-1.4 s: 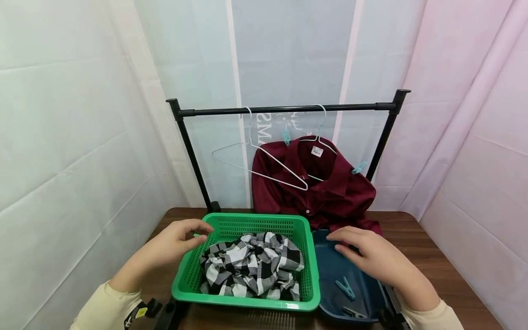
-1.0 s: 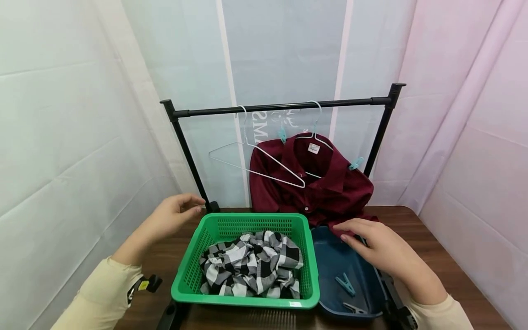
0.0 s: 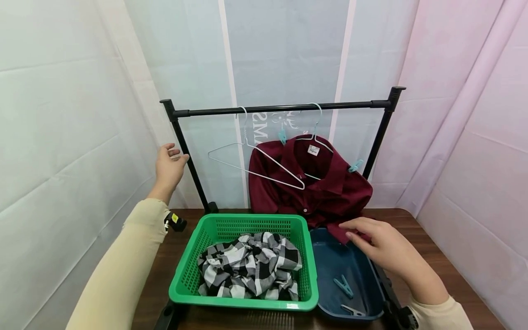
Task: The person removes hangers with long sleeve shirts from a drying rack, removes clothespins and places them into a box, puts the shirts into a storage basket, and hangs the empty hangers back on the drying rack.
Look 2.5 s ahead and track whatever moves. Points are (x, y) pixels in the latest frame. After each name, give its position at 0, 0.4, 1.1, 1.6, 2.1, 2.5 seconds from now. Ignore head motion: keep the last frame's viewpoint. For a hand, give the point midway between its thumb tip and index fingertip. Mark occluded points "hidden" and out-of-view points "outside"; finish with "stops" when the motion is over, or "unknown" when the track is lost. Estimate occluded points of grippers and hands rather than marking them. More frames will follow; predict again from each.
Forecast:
left hand: (180, 148) (188, 150) (191, 153) stops
right hand: (350, 235) (352, 232) (367, 212) (375, 178) (365, 171) (357, 177)

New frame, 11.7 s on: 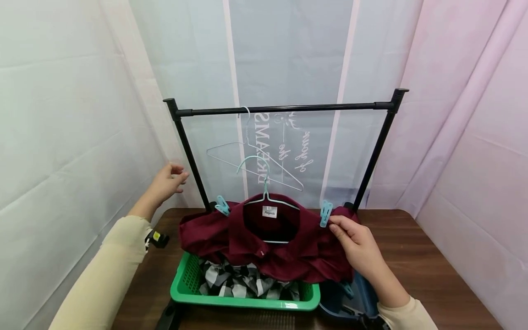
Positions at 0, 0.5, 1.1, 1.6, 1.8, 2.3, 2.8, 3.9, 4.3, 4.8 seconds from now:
maroon long-sleeve shirt: (267, 252) (267, 250) (266, 252) (265, 253) (265, 252) (268, 256) (268, 256) (263, 231) (258, 223) (261, 224)
mint green wire hanger: (266, 198) (269, 192) (266, 197) (264, 199) (264, 195) (270, 202) (271, 201) (238, 170) (224, 159) (233, 163)
light blue clothespin: (326, 214) (329, 211) (326, 213) (324, 215) (321, 214) (328, 223) (331, 227) (369, 213) (368, 223) (325, 296)
light blue clothespin: (222, 205) (225, 198) (223, 206) (219, 206) (218, 203) (224, 207) (225, 207) (199, 188) (188, 183) (196, 185)
left hand: (187, 170) (197, 194) (204, 222) (198, 222) (196, 220) (201, 221) (201, 222) (179, 211) (172, 208) (180, 209)
right hand: (333, 227) (334, 225) (333, 225) (331, 228) (332, 226) (337, 223) (341, 226) (378, 207) (375, 218) (366, 227)

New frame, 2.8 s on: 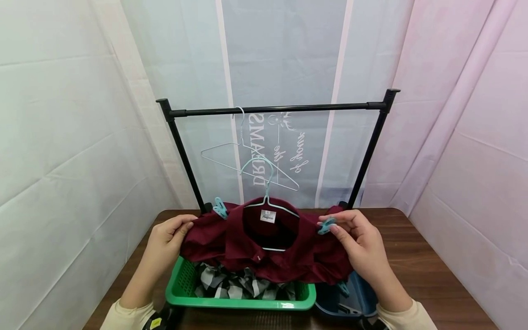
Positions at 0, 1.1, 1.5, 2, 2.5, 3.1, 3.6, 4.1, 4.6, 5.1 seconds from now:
maroon long-sleeve shirt: (265, 257) (259, 232) (254, 224) (257, 225) (263, 231) (259, 234) (258, 238) (252, 237) (247, 238) (246, 238)
mint green wire hanger: (266, 202) (233, 171) (219, 160) (229, 164) (242, 171) (244, 174) (246, 171) (251, 166) (254, 170) (254, 175)
light blue clothespin: (327, 225) (364, 211) (364, 221) (322, 296) stops
light blue clothespin: (220, 208) (194, 189) (183, 184) (190, 186) (203, 191) (205, 191) (207, 192) (212, 197) (211, 195) (210, 192)
left hand: (196, 224) (174, 212) (167, 210) (174, 211) (184, 214) (187, 214) (188, 214) (191, 215) stops
right hand: (337, 225) (373, 206) (370, 216) (362, 225) (336, 233) (275, 220) (223, 201) (202, 185) (203, 187) (205, 196)

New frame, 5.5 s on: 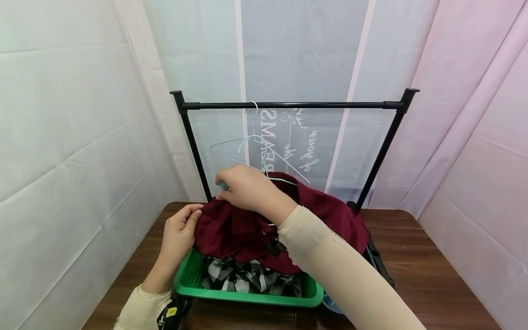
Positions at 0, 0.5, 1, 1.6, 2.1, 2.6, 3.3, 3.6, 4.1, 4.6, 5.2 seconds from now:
maroon long-sleeve shirt: (257, 235) (257, 234) (255, 234) (266, 237) (270, 237) (273, 235) stops
light blue clothespin: (224, 186) (223, 184) (220, 175) (226, 182) (257, 193) (301, 203) (340, 222) (359, 227) (373, 228) (373, 241) (363, 296)
right hand: (218, 193) (218, 191) (214, 179) (221, 188) (255, 197) (304, 207) (345, 224) (367, 228) (380, 229) (377, 240) (380, 234)

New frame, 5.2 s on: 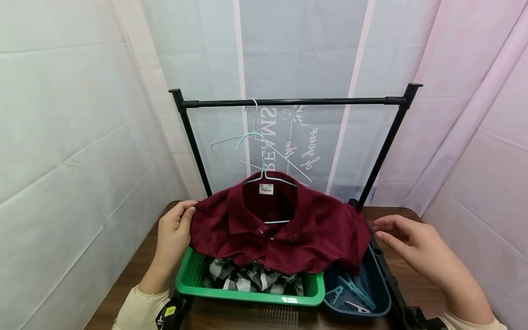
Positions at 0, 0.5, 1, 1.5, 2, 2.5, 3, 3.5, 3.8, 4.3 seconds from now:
maroon long-sleeve shirt: (275, 235) (276, 239) (276, 243) (279, 244) (284, 241) (284, 242) (278, 244) (274, 246) (276, 248) (275, 251)
mint green wire hanger: (264, 176) (269, 182) (273, 188) (277, 186) (288, 182) (284, 185) (271, 190) (261, 194) (247, 204) (238, 211)
left hand: (198, 207) (199, 208) (200, 210) (206, 211) (200, 218) (203, 220) (198, 223) (202, 223) (211, 228) (220, 227)
right hand: (381, 233) (367, 221) (354, 226) (360, 224) (372, 218) (370, 219) (359, 222) (350, 224) (339, 230) (333, 234)

